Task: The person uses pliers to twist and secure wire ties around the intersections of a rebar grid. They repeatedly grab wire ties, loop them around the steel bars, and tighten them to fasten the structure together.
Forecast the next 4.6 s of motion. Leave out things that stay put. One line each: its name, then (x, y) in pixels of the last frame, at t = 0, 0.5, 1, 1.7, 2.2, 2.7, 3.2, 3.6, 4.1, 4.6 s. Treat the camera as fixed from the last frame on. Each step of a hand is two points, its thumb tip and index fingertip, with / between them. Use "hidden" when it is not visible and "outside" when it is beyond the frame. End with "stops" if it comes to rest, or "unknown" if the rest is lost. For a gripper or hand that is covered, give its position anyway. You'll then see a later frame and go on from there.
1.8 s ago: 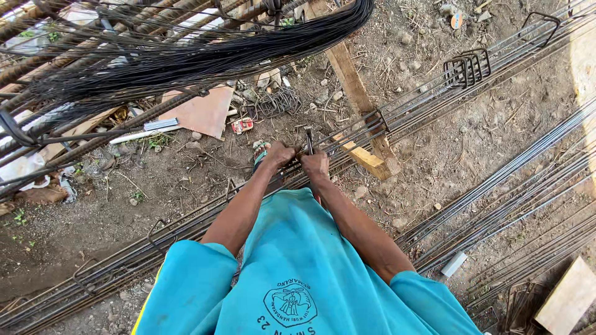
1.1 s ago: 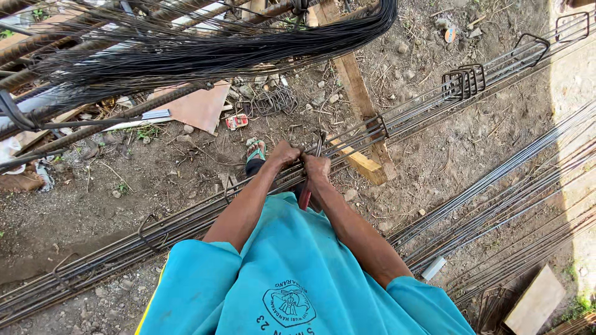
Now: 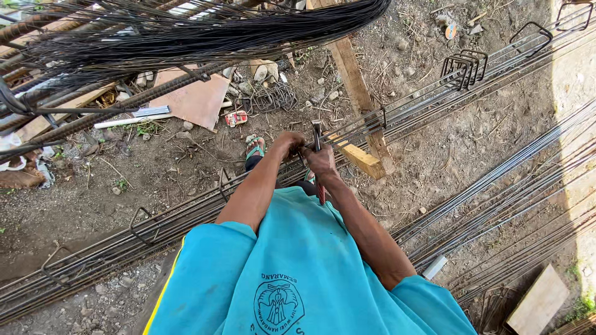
red-handled pliers: (319, 159) (320, 156) (324, 157) (309, 155) (315, 135) (301, 146) (320, 130) (320, 163) (332, 147) (318, 133)
thin wire tie: (302, 152) (301, 145) (301, 150) (287, 150) (295, 145) (291, 148) (298, 146) (299, 143) (295, 150) (291, 149)
left hand: (299, 141)/(300, 142) (300, 137)/(290, 148) (299, 146)/(295, 155) (290, 154)/(289, 156) (291, 148)/(294, 143) (296, 149)/(293, 143) (297, 150)/(296, 145) (294, 142)/(294, 139) (301, 164)/(299, 154) (301, 171)/(302, 160)
right hand: (302, 149)/(303, 152) (305, 148)/(309, 153) (306, 150)/(311, 152) (304, 157)/(305, 152) (301, 141)/(306, 143) (292, 155)/(293, 155) (310, 138)/(313, 139) (295, 154)/(303, 162) (329, 154)/(319, 146) (316, 134)/(316, 129)

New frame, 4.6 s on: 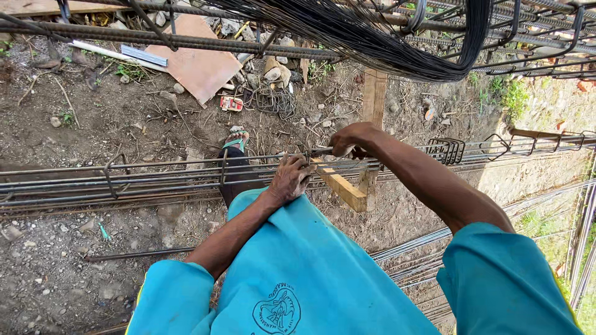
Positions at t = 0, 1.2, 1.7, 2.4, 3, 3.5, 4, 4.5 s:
red-handled pliers: (341, 151) (347, 187) (342, 183) (352, 181) (350, 190) (341, 214) (341, 249) (345, 252)
left hand: (310, 179)/(315, 170) (336, 172)/(335, 168) (334, 185)/(339, 169) (340, 181)/(341, 175) (343, 183)/(337, 182) (328, 213)/(321, 202) (343, 250)/(324, 238) (332, 244)/(330, 232)
right hand: (342, 151)/(337, 147) (330, 182)/(332, 189) (346, 192)/(346, 179) (345, 196)/(346, 201) (347, 201)/(354, 203) (341, 217)/(348, 216) (340, 261)/(335, 255) (342, 263)/(339, 273)

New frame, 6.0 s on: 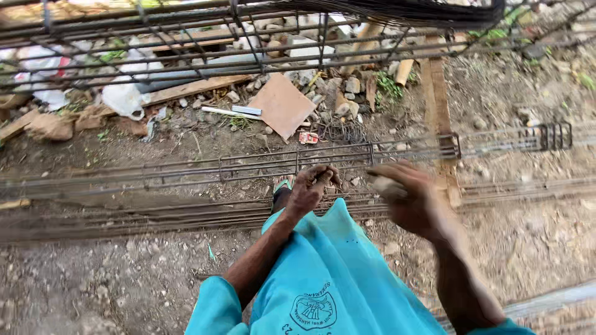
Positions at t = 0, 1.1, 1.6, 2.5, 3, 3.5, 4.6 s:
red-handled pliers: (399, 191) (348, 175) (352, 215) (352, 202) (341, 193) (317, 173) (313, 186)
long thin rebar cage with stirrups: (359, 154) (359, 154) (359, 154) (359, 154) (359, 154) (349, 160) (336, 163)
thin wire tie: hidden (325, 148) (288, 116) (296, 149) (295, 154) (295, 153) (293, 161)
left hand: (333, 172)/(336, 176) (323, 139)/(329, 143) (288, 115)/(292, 115) (296, 148)/(290, 153) (297, 152)/(296, 155) (294, 157)/(290, 167) (288, 149)/(290, 152)
right hand: (384, 189)/(368, 184) (331, 159)/(333, 159) (343, 211)/(338, 202) (335, 190)/(341, 199) (329, 186)/(329, 191) (309, 169)/(310, 171) (296, 161)/(306, 166)

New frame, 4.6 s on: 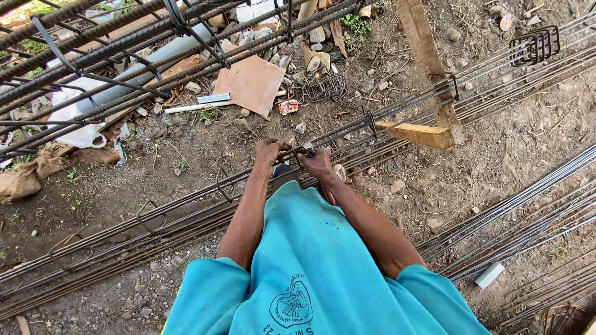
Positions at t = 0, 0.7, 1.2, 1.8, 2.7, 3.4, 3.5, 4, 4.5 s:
red-handled pliers: (319, 171) (316, 171) (312, 169) (308, 169) (316, 163) (327, 162) (326, 162) (313, 147) (315, 146)
long thin rebar cage with stirrups: (335, 141) (333, 139) (330, 140) (330, 142) (337, 139) (329, 144) (329, 141) (324, 146) (322, 148)
left hand: (280, 141)/(283, 143) (282, 142)/(284, 140) (284, 140)/(286, 138) (293, 143)/(293, 143) (297, 148)/(291, 154) (293, 152)/(290, 155) (293, 152)/(288, 154) (293, 158)/(294, 154) (294, 155)/(294, 155)
right hand: (294, 153)/(305, 152) (298, 156)/(300, 156) (294, 149)/(298, 155) (289, 152)/(301, 155) (298, 158)/(302, 165) (304, 168)/(296, 158) (297, 172)/(295, 159) (298, 156)/(299, 155) (291, 152)/(298, 149)

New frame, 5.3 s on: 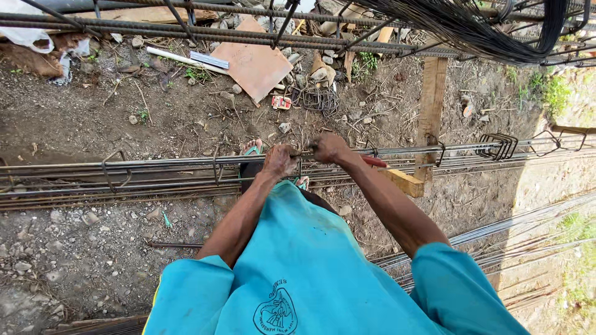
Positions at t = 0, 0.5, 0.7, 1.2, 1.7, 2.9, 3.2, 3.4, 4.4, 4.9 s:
red-handled pliers: (345, 153) (338, 171) (345, 163) (357, 155) (343, 145) (360, 164) (362, 157) (355, 147) (353, 160) (349, 207)
long thin rebar cage with stirrups: (326, 160) (323, 159) (325, 163) (325, 164) (320, 165) (315, 167) (317, 165) (314, 160) (318, 164) (309, 161)
left hand: (300, 158)/(299, 155) (298, 159)/(300, 156) (297, 158)/(297, 159) (301, 148)/(302, 149) (301, 149)/(301, 149) (333, 163)/(337, 151) (343, 165)/(342, 149) (337, 159)/(343, 139) (339, 150)/(338, 155) (327, 215)/(328, 195)
right hand: (314, 159)/(311, 150) (322, 142)/(322, 149) (333, 134)/(334, 140) (360, 157)/(335, 153) (343, 144)/(328, 143) (336, 157)/(342, 154) (353, 162)/(348, 142) (360, 159)/(361, 146) (367, 164)/(363, 154) (365, 224)/(362, 213)

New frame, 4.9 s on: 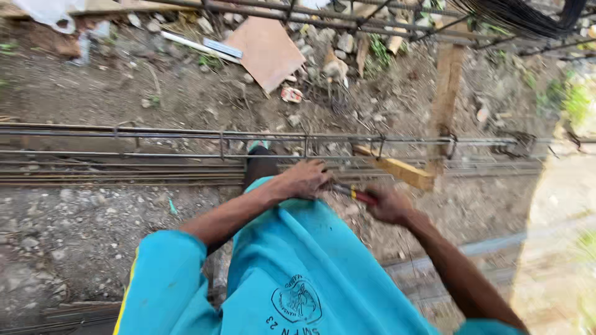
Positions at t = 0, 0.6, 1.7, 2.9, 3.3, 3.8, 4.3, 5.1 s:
red-handled pliers: (354, 194) (336, 274) (425, 247) (288, 208) (280, 206) (277, 195) (248, 171) (241, 169)
long thin rebar cage with stirrups: (321, 147) (321, 147) (321, 147) (256, 145) (251, 148) (261, 148) (252, 151) (245, 149)
thin wire tie: hidden hidden hidden (205, 133) (204, 140) (218, 134) (223, 138) (226, 137)
left hand: (331, 199)/(333, 180) (330, 280)/(335, 282) (236, 202)/(242, 199) (201, 137)/(202, 135) (200, 143)/(201, 139) (211, 139)/(211, 140) (219, 139)/(217, 143) (225, 132)/(224, 132)
right hand: (369, 211)/(366, 200) (323, 258)/(315, 258) (423, 240)/(407, 233) (273, 195)/(274, 194) (264, 196)/(265, 193) (262, 179)/(262, 180) (241, 157)/(241, 157) (227, 152)/(238, 150)

